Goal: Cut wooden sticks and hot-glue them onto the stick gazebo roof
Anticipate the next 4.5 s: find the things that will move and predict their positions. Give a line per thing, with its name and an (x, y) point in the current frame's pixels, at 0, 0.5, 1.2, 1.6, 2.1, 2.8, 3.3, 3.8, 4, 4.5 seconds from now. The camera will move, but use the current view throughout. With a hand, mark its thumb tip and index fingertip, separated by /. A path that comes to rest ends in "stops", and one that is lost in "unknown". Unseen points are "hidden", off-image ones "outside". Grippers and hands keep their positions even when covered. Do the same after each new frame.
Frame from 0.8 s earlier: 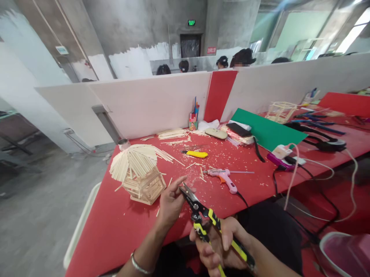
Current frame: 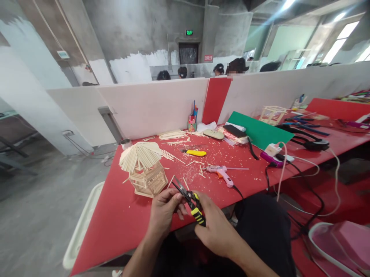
black and yellow cutting pliers: (191, 202) (184, 205) (188, 182) (196, 186) stops
short wooden stick: (177, 188) (173, 189) (170, 189) (172, 188) (161, 184) (138, 172) (136, 168) stops
left hand: (183, 193)/(182, 197) (176, 194)/(175, 205) (170, 187)/(172, 197) (173, 185)/(175, 196) (162, 187)/(161, 193) (138, 175)/(137, 182) (137, 171)/(135, 179) stops
right hand: (202, 224)/(191, 195) (191, 227)/(181, 203) (190, 188)/(196, 177) (197, 180)/(197, 177) (221, 178)/(225, 177) (161, 181)/(148, 171) (147, 177)/(136, 165) stops

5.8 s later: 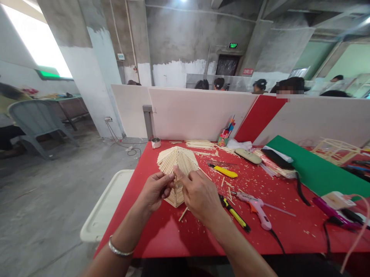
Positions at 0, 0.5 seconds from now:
short wooden stick: (175, 170) (174, 183)
left hand: (175, 174)/(170, 180) (177, 188)/(172, 196)
right hand: (183, 184)/(174, 166) (189, 188)/(183, 173)

